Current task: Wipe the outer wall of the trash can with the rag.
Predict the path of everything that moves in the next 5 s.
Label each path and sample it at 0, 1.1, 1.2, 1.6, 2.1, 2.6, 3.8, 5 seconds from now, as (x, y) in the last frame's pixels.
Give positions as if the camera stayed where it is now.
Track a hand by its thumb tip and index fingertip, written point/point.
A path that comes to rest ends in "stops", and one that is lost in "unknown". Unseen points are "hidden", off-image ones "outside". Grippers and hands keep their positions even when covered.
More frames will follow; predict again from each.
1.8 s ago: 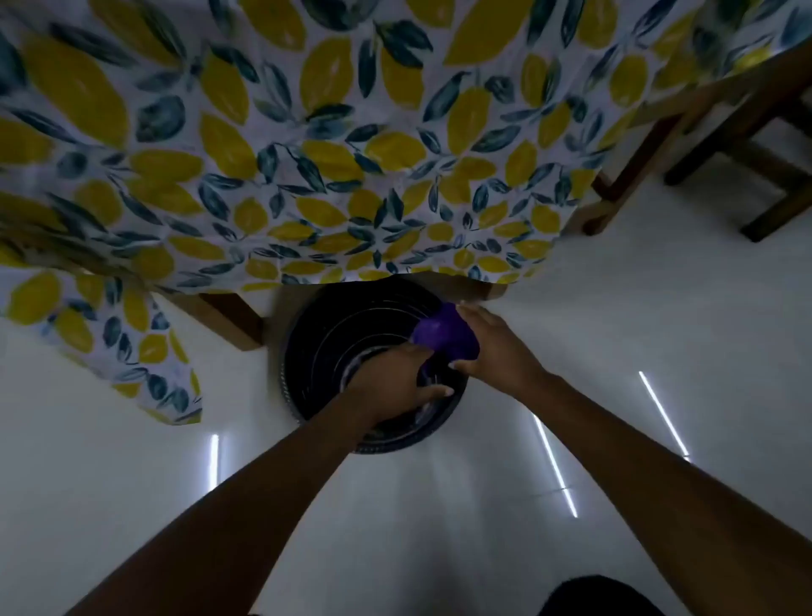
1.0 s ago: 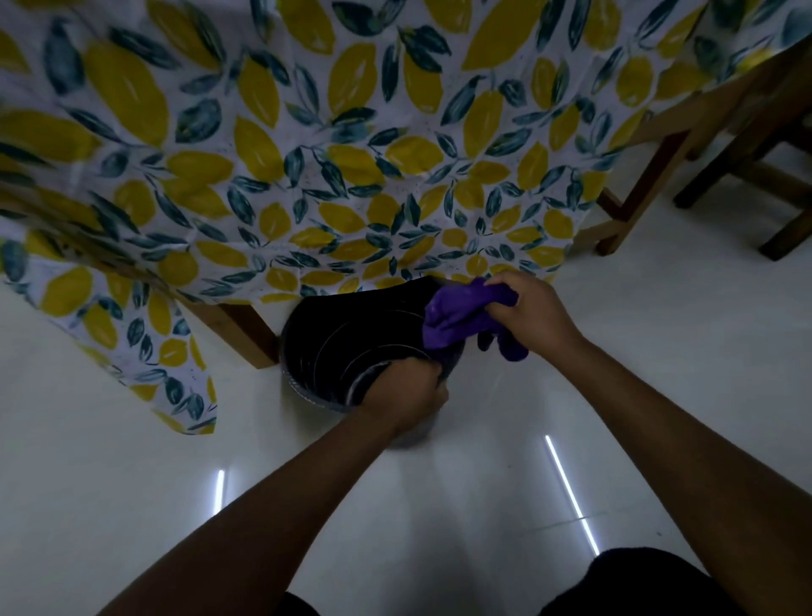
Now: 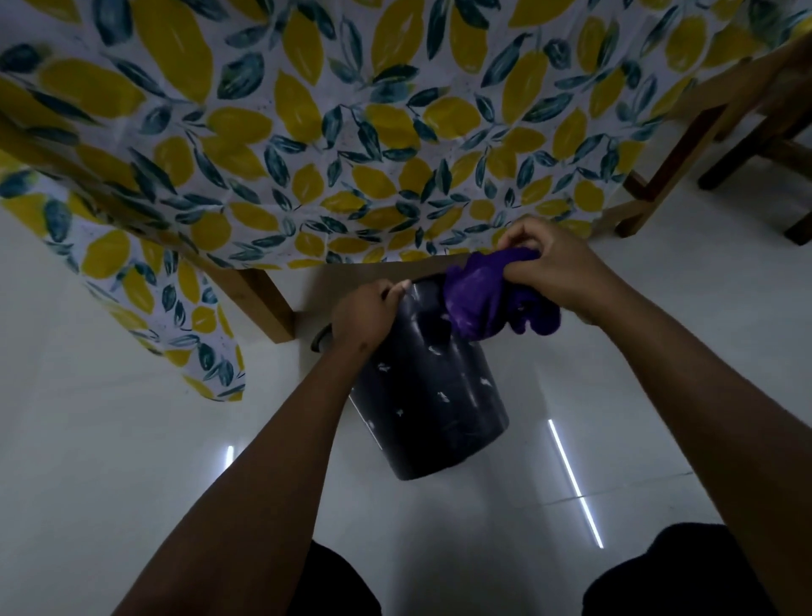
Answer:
black plastic trash can: (425, 378) (449, 363) (457, 349) (443, 367) (453, 356) (455, 362) (461, 348) (450, 361)
purple rag: (495, 293) (442, 319) (457, 295) (439, 337) (435, 339) (463, 288) (498, 275) (496, 297)
left hand: (404, 279)/(391, 309) (406, 254)/(384, 289) (410, 248)/(389, 284) (403, 251)/(381, 288) (398, 247)/(377, 284) (402, 247)/(384, 285) (409, 249)/(398, 285) (428, 285)/(430, 297)
right hand: (504, 269)/(497, 248) (442, 347)/(438, 290) (462, 313)/(464, 259) (442, 364)/(430, 307) (434, 365)/(413, 313) (457, 300)/(480, 243) (488, 279)/(525, 241) (497, 309)/(504, 264)

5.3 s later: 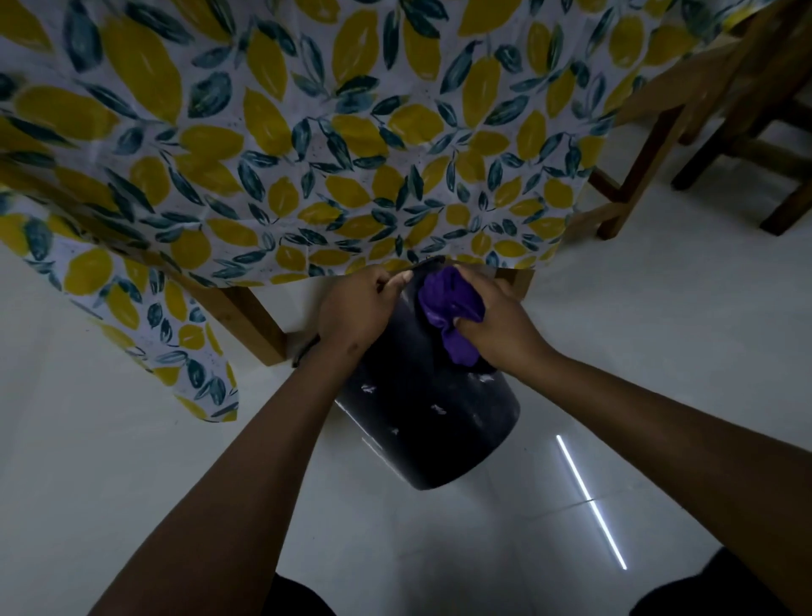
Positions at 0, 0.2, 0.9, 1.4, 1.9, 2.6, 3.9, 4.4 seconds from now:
purple rag: (450, 309) (443, 306) (435, 354) (439, 409) (436, 416) (427, 386) (425, 361) (434, 344)
left hand: (403, 269)/(385, 298) (385, 263)/(363, 300) (379, 283)/(368, 315) (392, 287)/(378, 313) (394, 285)/(396, 300) (417, 296)/(393, 309) (403, 317)/(396, 299) (408, 321)/(401, 303)
right hand: (460, 318)/(461, 264) (453, 316)/(453, 261) (448, 375)/(429, 323) (450, 443)/(401, 423) (438, 448)/(392, 423) (440, 405)/(403, 364) (442, 382)/(420, 337) (451, 362)/(431, 319)

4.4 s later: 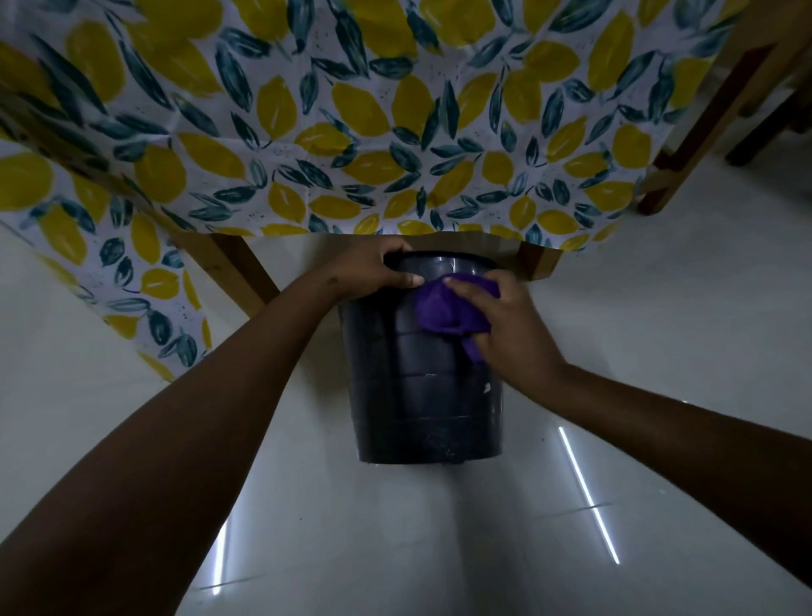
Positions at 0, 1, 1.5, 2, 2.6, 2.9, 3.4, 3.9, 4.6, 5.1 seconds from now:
black plastic trash can: (422, 357) (423, 354) (418, 356) (414, 359) (410, 364) (406, 366) (402, 366) (404, 369) (403, 363) (403, 361)
purple rag: (453, 309) (418, 363) (420, 349) (405, 394) (415, 376) (439, 335) (436, 373) (419, 392) (446, 413) (432, 369)
left hand: (423, 281)/(416, 260) (429, 274)/(421, 260) (416, 278)/(408, 263) (436, 267)/(421, 261) (425, 273)/(407, 270) (420, 273)/(397, 270) (406, 276)/(386, 275) (415, 275)/(397, 274) (408, 271)/(388, 272) (410, 269)/(390, 270)
right hand: (471, 332)/(451, 278) (446, 387)/(399, 338) (447, 367)/(406, 319) (430, 412)/(377, 378) (438, 397)/(395, 350) (453, 359)/(438, 307) (451, 398)/(435, 344) (432, 416)/(399, 365) (467, 438)/(430, 395) (458, 386)/(418, 340)

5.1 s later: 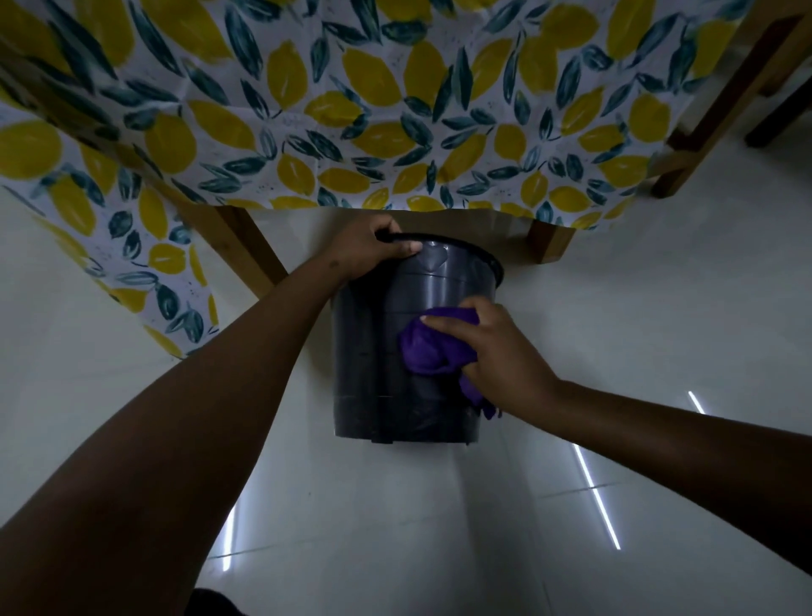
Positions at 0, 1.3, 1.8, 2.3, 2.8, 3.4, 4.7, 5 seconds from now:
black plastic trash can: (411, 338) (445, 332) (450, 327) (443, 322) (437, 321) (441, 322) (441, 322) (434, 319)
purple rag: (440, 345) (510, 265) (440, 332) (478, 324) (454, 365) (433, 391) (420, 365) (434, 339)
left hand: (419, 246)/(399, 246) (438, 231)/(397, 239) (443, 227)/(401, 235) (419, 230)/(375, 235) (410, 233)/(367, 239) (405, 238)/(370, 243) (435, 225)/(427, 228) (442, 219)/(420, 231)
right hand: (466, 362)/(427, 316) (526, 263)/(505, 214) (467, 349)/(415, 299) (503, 350)/(466, 286) (487, 401)/(441, 343) (470, 423)/(413, 382) (442, 376)/(390, 343) (461, 357)/(409, 318)

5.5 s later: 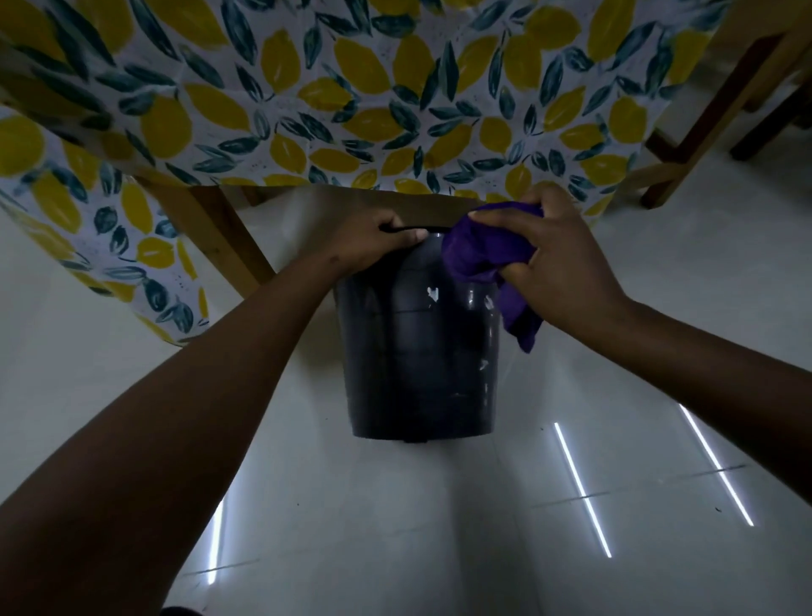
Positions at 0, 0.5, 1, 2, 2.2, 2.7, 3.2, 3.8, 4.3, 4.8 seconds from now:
black plastic trash can: (420, 333) (426, 339) (421, 339) (430, 342) (422, 344) (418, 342) (403, 342) stops
purple rag: (491, 254) (413, 338) (441, 294) (409, 341) (439, 298) (409, 370) (487, 287) (460, 321) (473, 316) (426, 344)
left hand: (423, 234)/(403, 244) (434, 237)/(406, 244) (420, 236)/(394, 247) (430, 241)/(406, 249) (422, 241)/(397, 249) (434, 247)/(429, 242) (416, 250)/(402, 251) (408, 257)/(386, 253) (410, 256)/(387, 254) (417, 255)/(394, 253)
right hand: (500, 259)/(478, 211) (438, 356)/(393, 311) (468, 311)/(431, 269) (435, 349)/(388, 317) (466, 311)/(429, 270) (438, 380)/(385, 348) (501, 295)/(476, 250) (471, 336)/(461, 310) (468, 336)/(465, 320) (457, 362)/(412, 326)

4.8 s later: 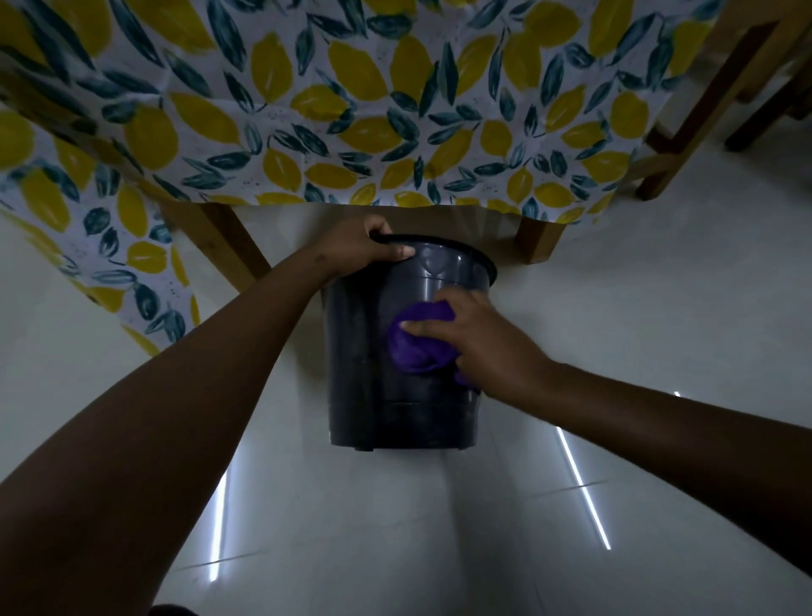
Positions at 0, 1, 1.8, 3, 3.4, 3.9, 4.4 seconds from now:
black plastic trash can: (405, 340) (405, 344) (411, 349) (448, 341) (446, 348) (441, 345) (439, 347)
purple rag: (422, 338) (416, 379) (416, 332) (430, 391) (477, 287) (472, 292) (484, 301)
left hand: (413, 249)/(390, 247) (407, 251)/(382, 248) (425, 257)/(403, 250) (421, 257)/(420, 253) (437, 250)/(428, 260) (424, 250)/(415, 261) (420, 252)/(414, 260)
right hand: (453, 356)/(408, 320) (442, 398)/(393, 365) (435, 344)/(394, 304) (465, 417)/(407, 376) (497, 300)/(465, 255) (477, 307)/(454, 291) (480, 312)/(497, 286)

